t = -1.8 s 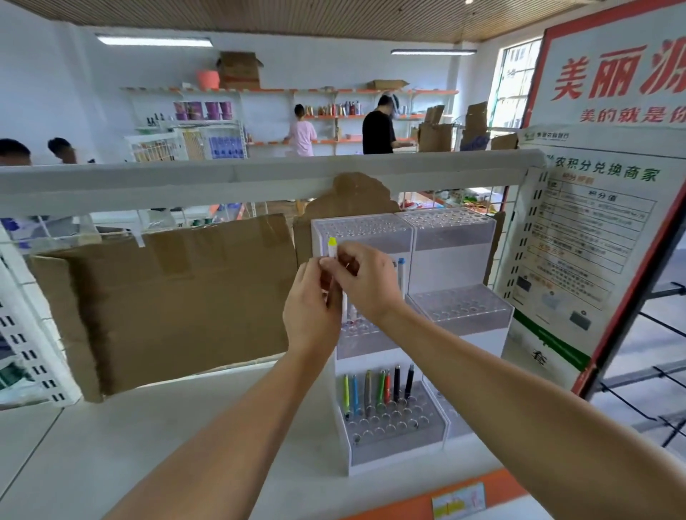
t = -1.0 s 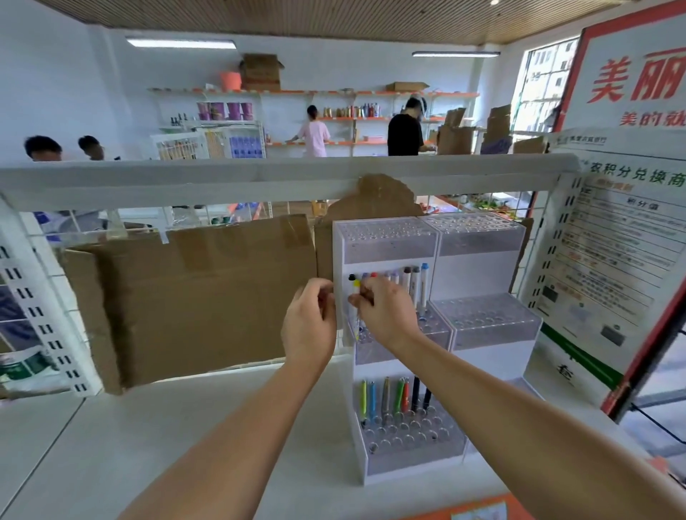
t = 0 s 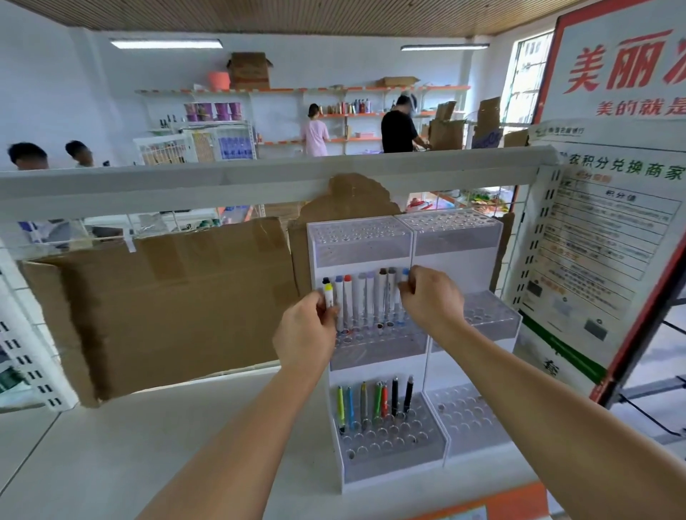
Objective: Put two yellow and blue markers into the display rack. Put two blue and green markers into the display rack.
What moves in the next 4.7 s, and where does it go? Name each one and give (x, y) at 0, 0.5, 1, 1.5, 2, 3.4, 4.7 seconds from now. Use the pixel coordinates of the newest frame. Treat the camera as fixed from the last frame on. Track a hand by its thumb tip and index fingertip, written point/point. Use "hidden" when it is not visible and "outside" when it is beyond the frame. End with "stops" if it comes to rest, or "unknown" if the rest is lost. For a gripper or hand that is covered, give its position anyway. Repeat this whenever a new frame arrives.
left hand: (330, 301)/(324, 311) (329, 316)/(322, 318) (165, 431)/(136, 416) outside outside outside outside
right hand: (405, 279)/(409, 287) (396, 291)/(401, 287) (228, 410)/(224, 377) outside outside outside outside

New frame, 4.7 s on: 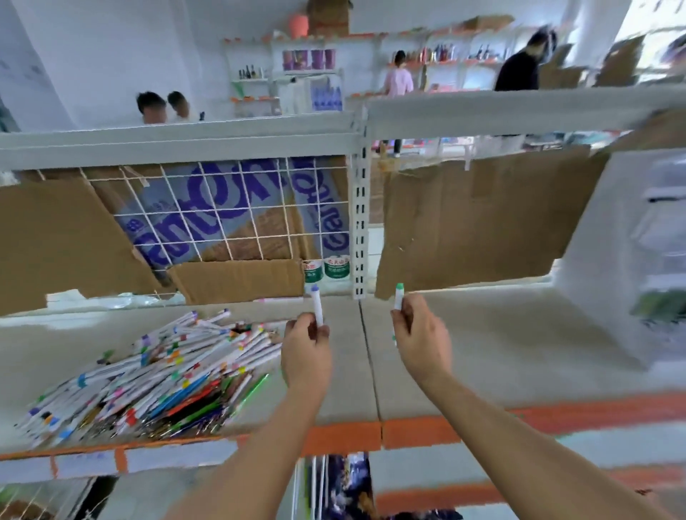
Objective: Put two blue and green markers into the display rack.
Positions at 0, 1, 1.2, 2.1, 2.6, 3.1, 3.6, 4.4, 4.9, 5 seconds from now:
white marker with green cap: (398, 306) outside outside (678, 211) (670, 218) (654, 228) stops
white marker with blue cap: (318, 310) (672, 237) (658, 215) (650, 204) (643, 207) (672, 196) outside outside outside outside
left hand: (326, 325)/(324, 328) (654, 255)/(658, 264) (640, 236)/(647, 243) (636, 221)/(636, 222) (631, 223)/(627, 221) (655, 212)/(652, 209) (635, 217)/(627, 210) (621, 228)/(614, 221) (616, 232)/(603, 224) (613, 235)/(597, 226)
right hand: (400, 310)/(405, 313) outside outside (681, 201)/outside (669, 212)/(683, 212) outside outside (684, 190)/outside (680, 203)/(681, 211) outside

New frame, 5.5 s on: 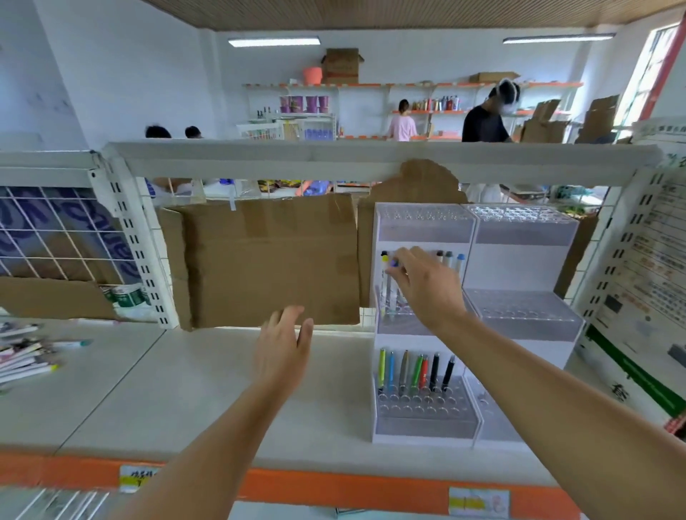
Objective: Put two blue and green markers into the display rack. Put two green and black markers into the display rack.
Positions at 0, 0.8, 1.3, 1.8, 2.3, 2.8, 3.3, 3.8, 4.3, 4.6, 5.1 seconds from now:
left hand: (309, 317)/(300, 310) (328, 302)/(325, 291) (327, 294)/(325, 285) (241, 335)/(225, 321) outside outside outside outside outside outside outside
right hand: (389, 260)/(396, 262) (409, 254)/(410, 262) (397, 271)/(408, 260) (275, 322)/(280, 288) (39, 413)/(63, 366) outside outside outside outside outside (18, 339)/(13, 343)

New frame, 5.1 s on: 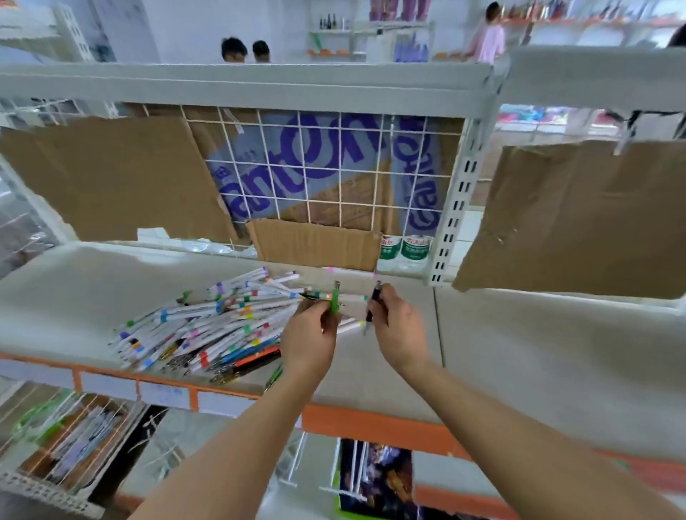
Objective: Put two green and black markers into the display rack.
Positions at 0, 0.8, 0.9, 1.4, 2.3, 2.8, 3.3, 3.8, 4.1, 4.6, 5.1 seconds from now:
bright green pen: (334, 303) outside outside outside outside outside outside outside outside outside outside
black pen: (373, 303) outside outside outside outside outside outside stops
left hand: (332, 307)/(331, 312) outside outside outside outside outside outside outside outside outside outside
right hand: (373, 300)/(372, 305) outside outside outside outside outside outside outside outside outside outside

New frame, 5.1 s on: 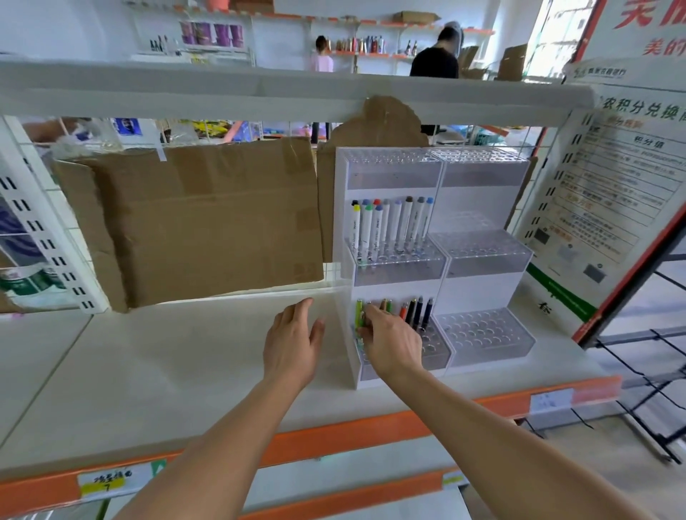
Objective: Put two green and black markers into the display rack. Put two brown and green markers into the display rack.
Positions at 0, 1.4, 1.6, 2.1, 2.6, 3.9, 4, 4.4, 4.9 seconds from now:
white pen with brown tip: hidden hidden hidden hidden hidden outside outside (183, 380) (315, 346)
dark green pen: hidden hidden hidden hidden hidden outside outside (262, 410) (418, 367)
left hand: (318, 317)/(308, 299) outside outside outside outside outside outside (176, 393)/(176, 400) (311, 353)/(312, 358)
right hand: (365, 321)/(368, 319) outside outside outside outside outside (73, 369)/(71, 384) (295, 397)/(293, 397) (430, 352)/(430, 360)

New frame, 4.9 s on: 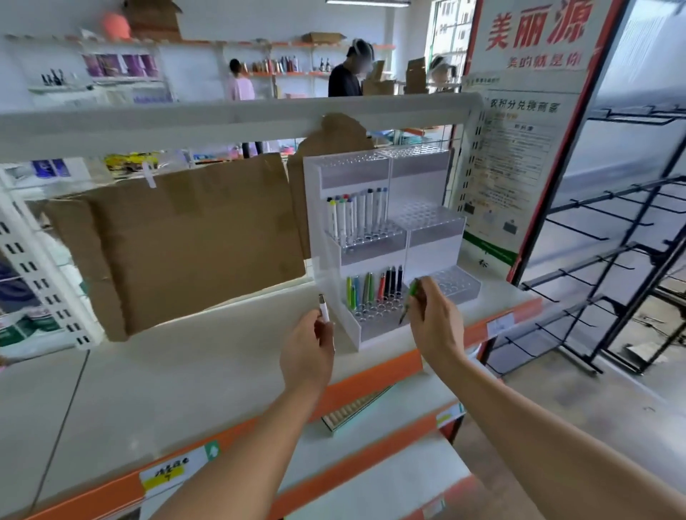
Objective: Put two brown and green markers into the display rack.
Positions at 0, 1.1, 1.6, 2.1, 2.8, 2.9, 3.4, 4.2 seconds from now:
white pen with brown tip: (325, 314) (321, 292) (326, 287) (377, 260) (372, 291) (370, 292) hidden hidden
dark green pen: (409, 300) (366, 288) stops
left hand: (323, 320)/(324, 324) (322, 299)/(320, 301) (327, 295)/(325, 296) (347, 280)/(339, 273) (354, 301)/(349, 298) (354, 300)/(350, 296) (352, 304)/(354, 296) (321, 294)/(321, 287)
right hand: (413, 296)/(414, 300) (365, 288)/(365, 290) (360, 284)/(365, 282) (383, 242)/(380, 250) (372, 280)/(373, 287) (371, 283)/(374, 290) (362, 295)/(363, 294) (360, 277)/(360, 284)

